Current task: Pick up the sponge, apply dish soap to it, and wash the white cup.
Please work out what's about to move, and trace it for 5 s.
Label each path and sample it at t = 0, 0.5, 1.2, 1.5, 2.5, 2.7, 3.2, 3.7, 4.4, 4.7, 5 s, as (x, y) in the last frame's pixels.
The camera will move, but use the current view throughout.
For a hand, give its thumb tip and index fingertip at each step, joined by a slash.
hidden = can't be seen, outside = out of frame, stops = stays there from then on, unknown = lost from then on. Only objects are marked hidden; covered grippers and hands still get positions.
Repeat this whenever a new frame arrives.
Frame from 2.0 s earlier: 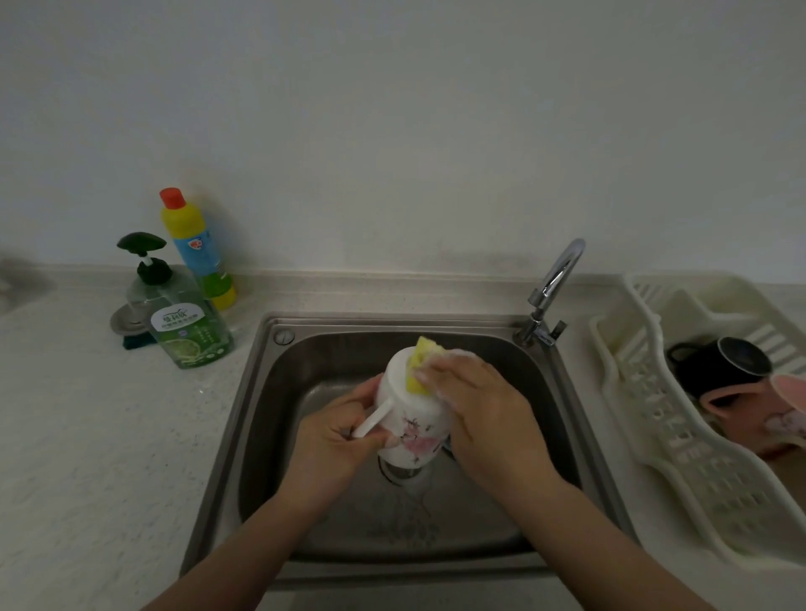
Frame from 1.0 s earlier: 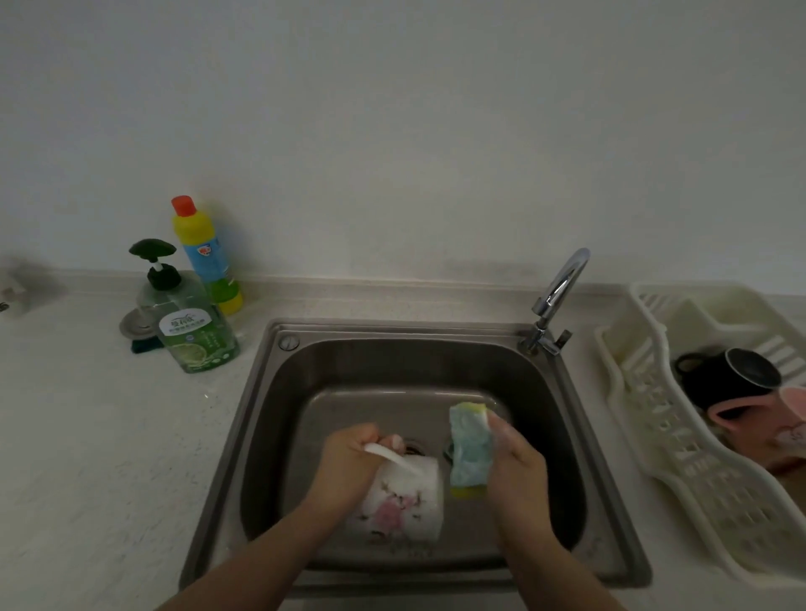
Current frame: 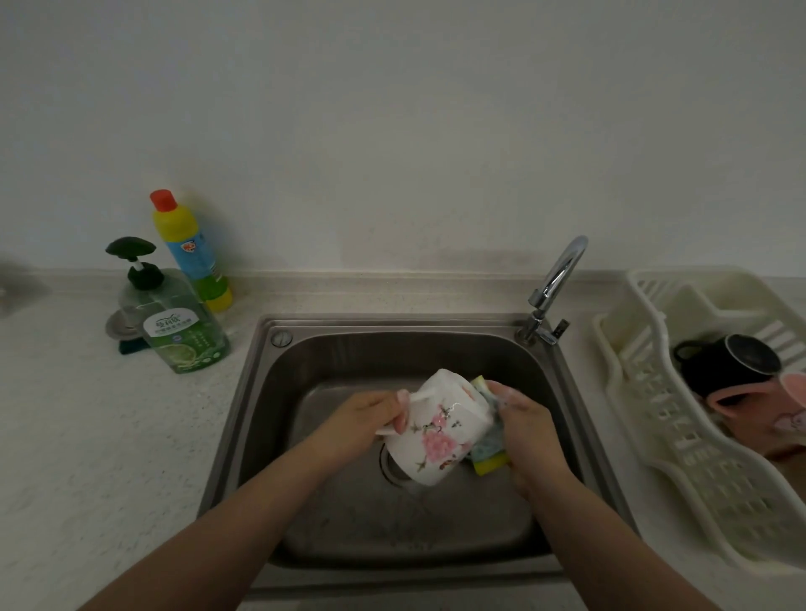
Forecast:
white floral mug: (438, 427) (428, 433) (424, 428) (419, 428) (413, 424) (410, 419) (407, 438) (402, 433) (398, 418) (389, 412) (387, 413)
yellow sponge: (489, 431) (479, 428) (445, 383) (442, 387) (428, 372) (407, 419) (415, 379) (420, 411) (421, 375) (422, 382) (415, 399)
left hand: (416, 394)/(403, 432) (406, 422)/(416, 436) (397, 439)/(409, 443) (398, 429)/(409, 432) (397, 432)/(401, 439) (387, 432)/(399, 432) (394, 435)/(401, 434) (379, 431)/(390, 421) (372, 416)/(384, 416) (369, 418)/(375, 426) (363, 417)/(360, 439)
right hand: (496, 384)/(481, 379) (473, 390)/(465, 382) (458, 440)/(438, 395) (456, 446)/(438, 405) (440, 435)/(425, 387) (430, 487)/(394, 436) (421, 448)/(401, 392) (441, 470)/(418, 419) (439, 420)/(416, 377) (444, 439)/(417, 398) (441, 435)/(414, 406)

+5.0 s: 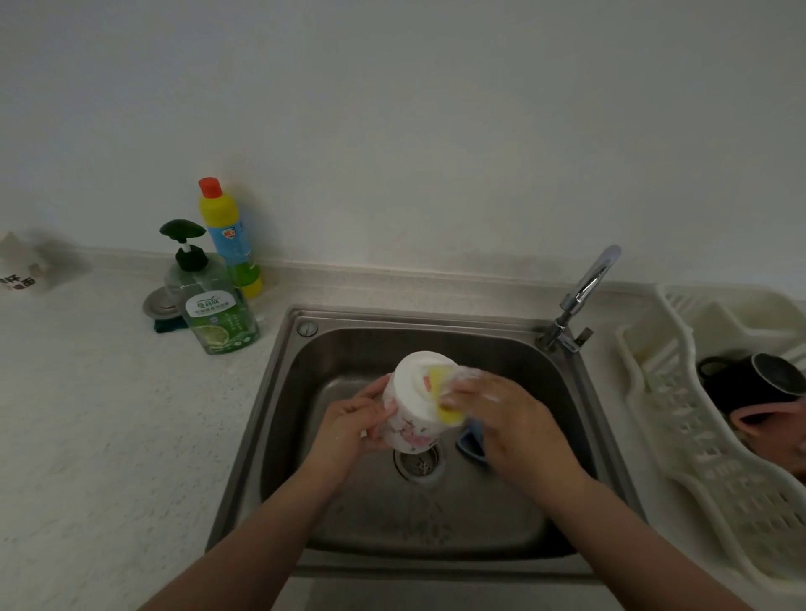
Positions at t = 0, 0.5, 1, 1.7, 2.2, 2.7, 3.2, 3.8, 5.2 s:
white floral mug: (419, 403) (428, 411) (426, 410) (428, 407) (433, 408) (429, 404) (437, 407) (437, 403) (416, 366)
yellow sponge: (447, 392) (436, 358) (455, 393) (464, 388) (440, 359) (461, 389) (450, 356) (475, 370) (439, 291)
left hand: (398, 404)/(392, 426) (410, 399)/(400, 416) (407, 406)/(397, 433) (400, 401)/(411, 405) (409, 401)/(407, 413) (401, 397)/(408, 401) (408, 402)/(416, 404) (404, 394)/(417, 391) (392, 358)/(398, 355)
right hand: (470, 428)/(447, 398) (441, 403)/(419, 355) (478, 414)/(450, 394) (483, 413)/(459, 390) (458, 387)/(430, 357) (483, 412)/(457, 393) (468, 382)/(441, 358) (501, 392)/(468, 369) (462, 314)/(439, 289)

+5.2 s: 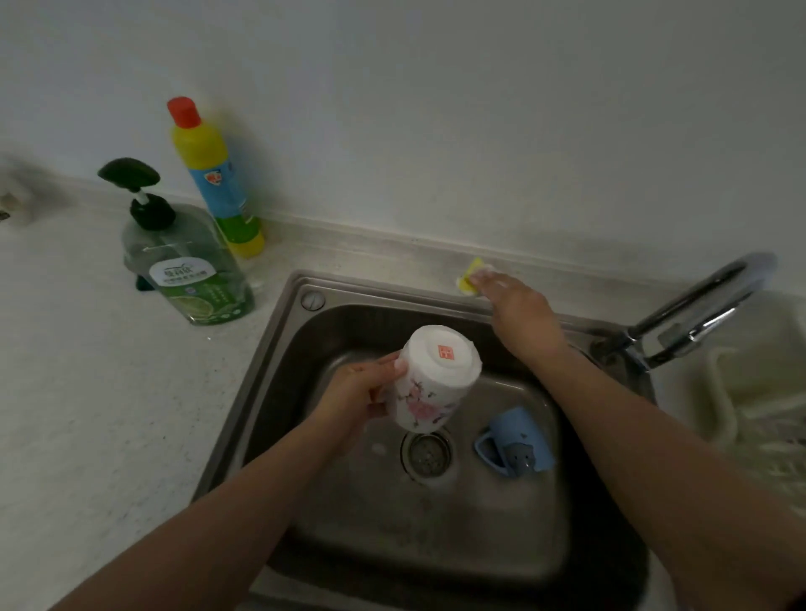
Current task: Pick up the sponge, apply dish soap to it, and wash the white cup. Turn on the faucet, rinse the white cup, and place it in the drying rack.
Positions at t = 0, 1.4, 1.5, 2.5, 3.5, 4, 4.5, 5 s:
white floral mug: (433, 378) (570, 397) (573, 397) (560, 398) (574, 399) (571, 401) (579, 411) (568, 393)
chrome faucet handle: hidden (643, 359) (642, 357) (665, 366) stops
left hand: (403, 368)/(413, 357) (543, 381)/(544, 375) (543, 383)/(548, 382) (550, 376)/(549, 395) (567, 374)/(563, 388) (550, 378)/(551, 393) (562, 388)/(567, 407) (546, 370)/(549, 392)
right hand: (502, 308)/(476, 273) (657, 381)/(655, 361) (647, 384)/(646, 356) (585, 387)/(566, 353) (597, 381)/(580, 349) (618, 416)/(595, 376) (618, 386)/(597, 351) (597, 413)/(582, 369)

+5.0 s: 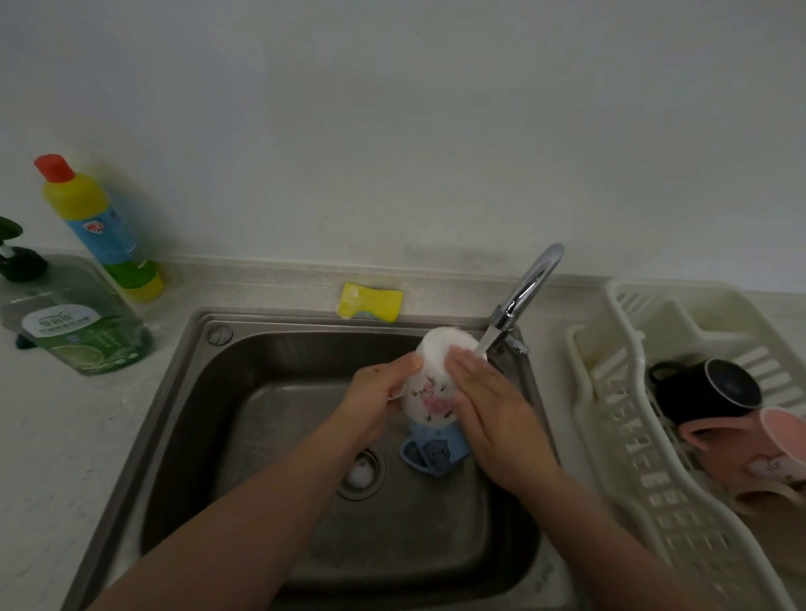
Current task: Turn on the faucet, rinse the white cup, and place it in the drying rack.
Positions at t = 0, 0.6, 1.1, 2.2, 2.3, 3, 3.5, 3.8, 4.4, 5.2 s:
white floral mug: (440, 379) (447, 385) (438, 382) (442, 380) (444, 391) (440, 387) (452, 395) (452, 385) (453, 386) (451, 380)
left hand: (424, 363)/(429, 382) (435, 368)/(435, 376) (426, 367)/(434, 380) (439, 361)/(420, 374) (440, 372)/(418, 386) (420, 373)/(405, 396) (431, 363)/(443, 382) (432, 356)/(443, 379) (435, 366)/(440, 389) (433, 364)/(434, 388)
right hand: (455, 390)/(448, 357) (462, 356)/(460, 332) (450, 390)/(444, 356) (464, 381)/(456, 352) (487, 383)/(468, 361) (476, 392)/(461, 368) (462, 378)/(456, 345) (465, 377)/(457, 345) (466, 382)/(462, 343) (459, 414)/(456, 364)

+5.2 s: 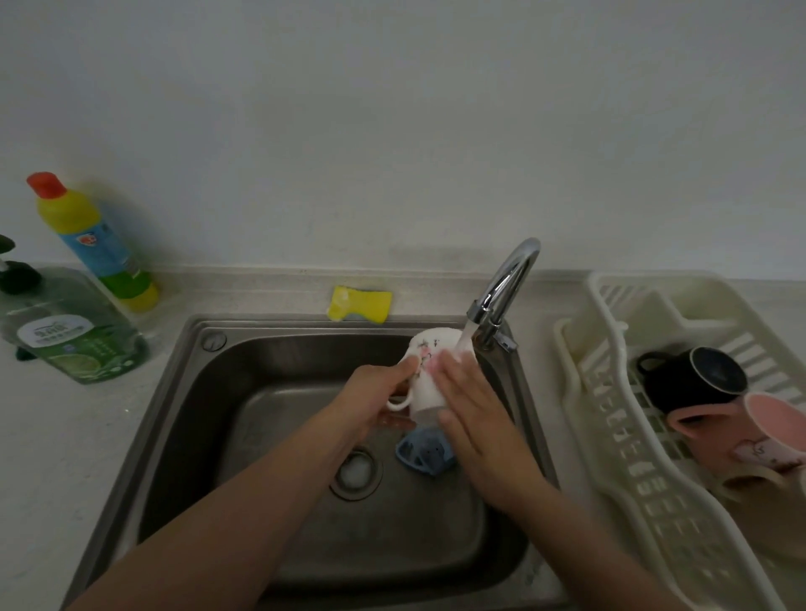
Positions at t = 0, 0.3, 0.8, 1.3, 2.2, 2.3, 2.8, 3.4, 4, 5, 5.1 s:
white floral mug: (435, 375) (429, 375) (431, 382) (443, 382) (430, 371) (432, 373) (437, 381) (433, 386) (438, 393) (431, 378) (430, 377)
left hand: (418, 361)/(421, 385) (411, 362)/(416, 383) (418, 366)/(417, 391) (428, 368)/(427, 394) (417, 363)/(414, 385) (420, 366)/(416, 390) (422, 370)/(416, 388) (410, 375)/(409, 385) (420, 377)/(420, 389) (402, 372)/(407, 383) (402, 371)/(407, 380)
right hand: (439, 407)/(436, 359) (443, 395)/(452, 349) (440, 375)/(430, 342) (444, 417)/(431, 377) (437, 372)/(437, 337) (433, 404)/(426, 359) (441, 367)/(434, 339) (437, 368)/(441, 330) (439, 381)/(429, 349) (449, 367)/(450, 334) (445, 384)/(450, 345)

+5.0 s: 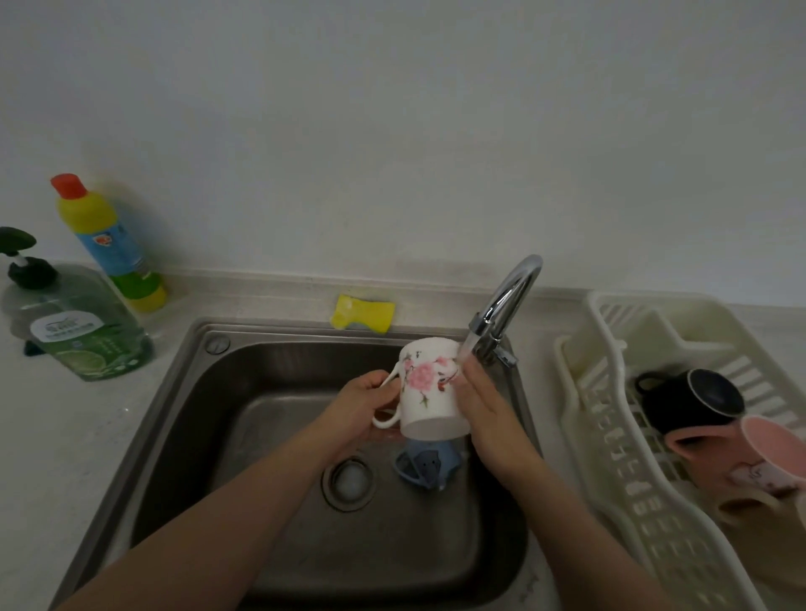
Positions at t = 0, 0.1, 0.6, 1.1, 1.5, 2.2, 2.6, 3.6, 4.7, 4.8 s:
left hand: (403, 381)/(408, 392) (403, 380)/(408, 389) (414, 389)/(411, 398) (414, 380)/(414, 389) (395, 382)/(397, 390) (401, 382)/(405, 389) (423, 376)/(424, 382) (395, 380)/(397, 387) (417, 379)/(420, 388) (411, 381)/(415, 389)
right hand: (450, 377)/(452, 345) (446, 394)/(451, 355) (442, 398)/(426, 371) (437, 421)/(421, 384) (438, 429)/(441, 377) (435, 408)/(431, 363) (451, 381)/(439, 350) (441, 373)/(444, 338) (448, 410)/(445, 365) (446, 419)/(446, 370)

